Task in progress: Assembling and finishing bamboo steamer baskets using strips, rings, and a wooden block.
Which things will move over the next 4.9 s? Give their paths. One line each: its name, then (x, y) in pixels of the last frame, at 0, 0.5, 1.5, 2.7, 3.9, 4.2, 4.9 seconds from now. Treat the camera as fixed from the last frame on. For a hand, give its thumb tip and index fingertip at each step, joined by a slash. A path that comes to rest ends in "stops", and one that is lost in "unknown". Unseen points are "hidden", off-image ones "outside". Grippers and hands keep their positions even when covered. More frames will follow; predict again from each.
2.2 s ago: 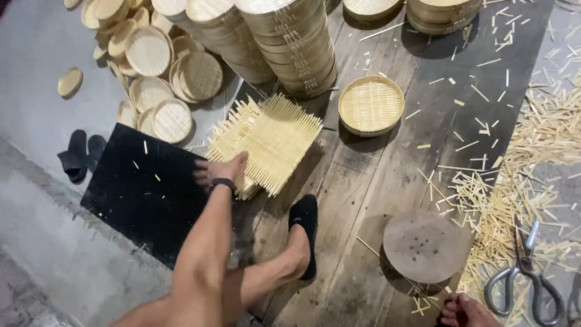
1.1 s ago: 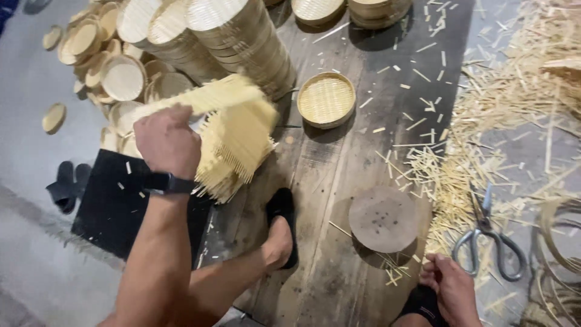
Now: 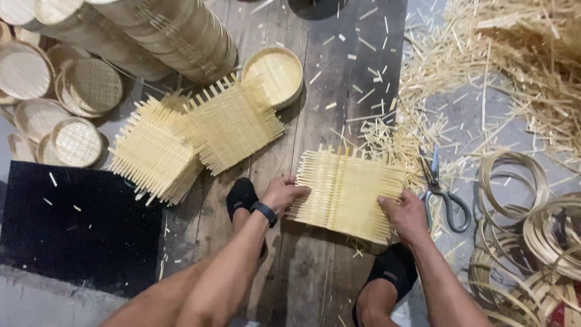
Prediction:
woven bamboo mat: (348, 193) (348, 194) (355, 195) (340, 219) stops
thin bamboo ring: hidden hidden outside (433, 307) (397, 226) (366, 190) (352, 195)
left hand: (309, 188)/(304, 187) (339, 224)/(318, 221) (340, 231)/(343, 235) (399, 205)/(414, 228) (363, 178)/(351, 198) (321, 162)/(331, 166) (320, 186)/(316, 181)
right hand: (380, 200)/(381, 193) (383, 200)/(385, 192) (566, 253)/outside (422, 255)/(428, 238) (444, 180)/(447, 206) (414, 196)/(412, 191) (386, 194)/(392, 189)

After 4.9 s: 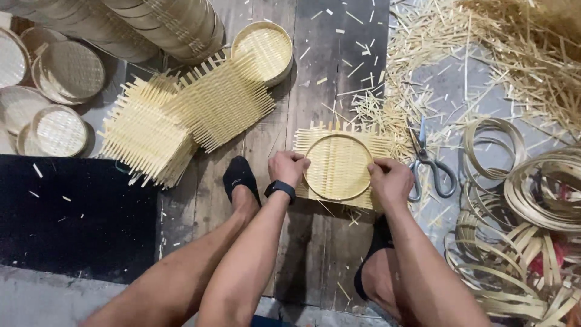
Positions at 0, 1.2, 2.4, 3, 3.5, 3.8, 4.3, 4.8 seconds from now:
woven bamboo mat: (339, 167) (339, 167) (338, 165) (344, 145) (347, 161) (369, 180) (378, 140) (384, 110)
thin bamboo ring: (339, 167) (339, 168) (337, 175) (336, 168) (337, 174) (331, 167) (319, 156) (335, 158)
round wooden mold block: hidden hidden hidden hidden hidden hidden (320, 153) (338, 156)
metal scissors: (424, 159) (424, 159) (424, 159) (424, 159) (424, 159) (424, 159) (408, 156) (414, 178)
left hand: (307, 160)/(303, 156) (306, 165)/(301, 159) (332, 140)/(332, 139) (333, 133)/(330, 136) (325, 137)/(324, 133) (340, 154)/(341, 133) (339, 163)/(316, 135) (354, 168)/(351, 136)
right hand: (372, 164)/(377, 158) (374, 163)/(379, 158) (330, 202)/(331, 216) (342, 134)/(344, 131) (370, 126)/(357, 132) (486, 172)/(487, 168) (402, 186)/(424, 172) (399, 190)/(409, 185)

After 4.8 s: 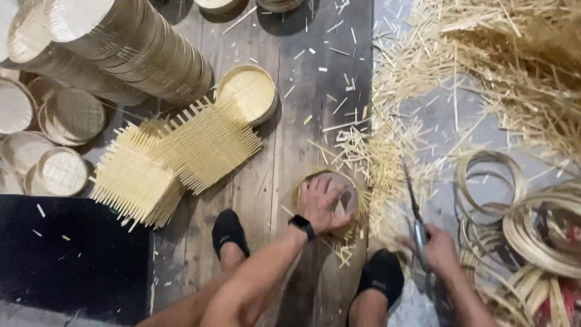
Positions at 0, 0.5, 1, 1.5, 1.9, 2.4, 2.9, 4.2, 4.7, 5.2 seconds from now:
woven bamboo mat: (327, 177) (335, 171) (337, 182) (331, 182) (324, 185) (332, 182) (340, 176) hidden hidden hidden
thin bamboo ring: (329, 202) (341, 196) (344, 207) (345, 204) (346, 202) (348, 206) (349, 204) (344, 206) (351, 210) (348, 220)
round wooden mold block: (331, 200) (343, 197) (348, 207) (346, 203) (349, 202) (353, 207) (351, 204) (346, 207) (352, 212) (348, 222)
metal scissors: (418, 221) (385, 196) (395, 207) (399, 205) (396, 206) (396, 205) (389, 199) (382, 200) (423, 200) (425, 198)
left hand: (349, 211)/(343, 180) (354, 213)/(326, 174) (349, 225)/(352, 181) (370, 221)/(348, 183) (359, 223)/(337, 177) (358, 226)/(346, 174) (361, 221)/(343, 176) (357, 228)/(355, 189) (365, 229)/(343, 188) (354, 189)/(351, 187)
right hand: (404, 233)/(417, 227) (395, 220)/(410, 206) (406, 222)/(421, 213) (411, 223)/(426, 215) (407, 221)/(423, 214) (406, 219)/(424, 210) (395, 215)/(419, 205) (392, 216)/(415, 203) (409, 216)/(443, 213) (375, 213)/(376, 215)

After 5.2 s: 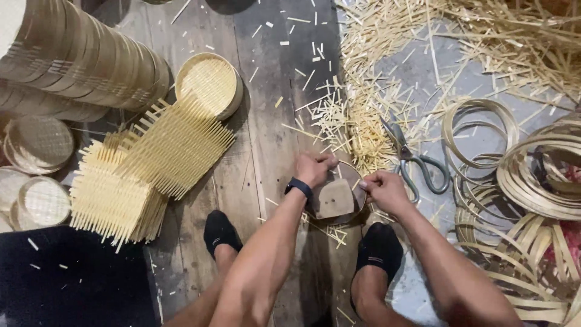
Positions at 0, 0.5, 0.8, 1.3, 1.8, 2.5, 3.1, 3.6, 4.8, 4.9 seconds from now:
woven bamboo mat: hidden hidden hidden hidden hidden hidden hidden (316, 191) (276, 94) (245, 69)
thin bamboo ring: (335, 193) (334, 193) (335, 194) (341, 178) (334, 185) (310, 175) (312, 181) (316, 191) (276, 94) (245, 69)
round wooden mold block: (335, 194) (334, 193) (336, 193) (338, 176) (321, 179) (318, 181) (324, 185) (417, 179) (405, 190) (405, 189)
left hand: (336, 159)/(332, 158) (332, 159)/(326, 157) (309, 185)/(304, 184) (321, 199)/(332, 197) (318, 202)/(316, 198) (288, 173)/(293, 175) (298, 182)/(293, 172) (286, 198)/(284, 192) (271, 136)/(279, 125) (247, 116)/(254, 100)
right hand: (361, 180)/(363, 182) (362, 184)/(366, 185) (363, 198)/(363, 201) (369, 201)/(364, 205) (365, 204)/(363, 208) (321, 209)/(355, 186) (325, 210)/(359, 181) (409, 190)/(438, 169) (388, 200)/(410, 170) (387, 202)/(409, 172)

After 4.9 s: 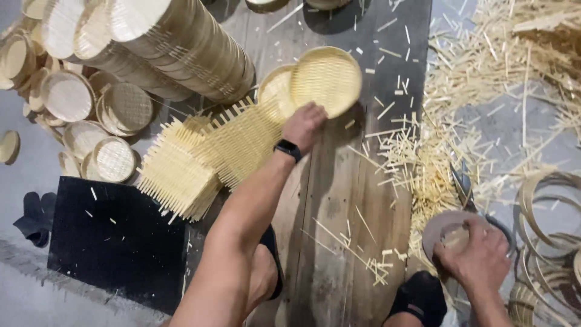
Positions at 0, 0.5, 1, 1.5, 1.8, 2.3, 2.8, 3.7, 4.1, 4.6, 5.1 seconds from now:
woven bamboo mat: (325, 83) (232, 105) (284, 95) (296, 95) stops
woven bamboo mat: (247, 139) (247, 139) (247, 139) (247, 139) (247, 139) (223, 186) (334, 197) (374, 219) (374, 223) (374, 223) (378, 207)
thin bamboo ring: (325, 83) (232, 105) (284, 95) (296, 95) stops
round wooden mold block: (453, 239) (453, 243) (458, 244) (459, 228) (382, 209) (366, 207) hidden hidden hidden hidden hidden
left hand: (314, 127)/(325, 113) (256, 142)/(250, 136) (282, 124)/(289, 121) (328, 158)/(331, 147) (342, 196)/(340, 183) (225, 213)/(213, 228) (293, 214)/(293, 202) (337, 221)/(318, 206) (362, 251)/(357, 251) (359, 255)/(359, 247) (376, 276)/(375, 270)
right hand: (437, 247)/(469, 222) (436, 251)/(468, 225) (439, 253)/(471, 226) (445, 240)/(481, 221) (406, 219)/(401, 217) unknown

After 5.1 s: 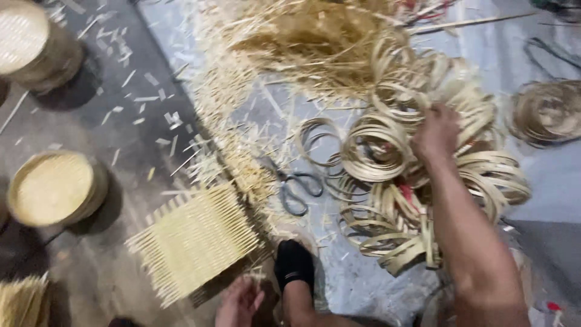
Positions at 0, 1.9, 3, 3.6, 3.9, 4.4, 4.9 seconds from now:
thin bamboo ring: hidden (162, 237) (184, 242) (193, 232) (192, 230) (196, 229) (199, 226)
left hand: (245, 283)/(243, 279) (120, 263)/(131, 270) (128, 241)/(141, 256) (163, 249)/(158, 247) (164, 248)/(159, 248) (167, 246)/(159, 247) (170, 246)/(163, 246)
right hand: (423, 131)/(421, 110) (198, 200)/(189, 210) (204, 181)/(206, 196) (211, 210)/(215, 202) (213, 209)/(217, 202) (216, 211)/(219, 202) (224, 209)/(225, 201)

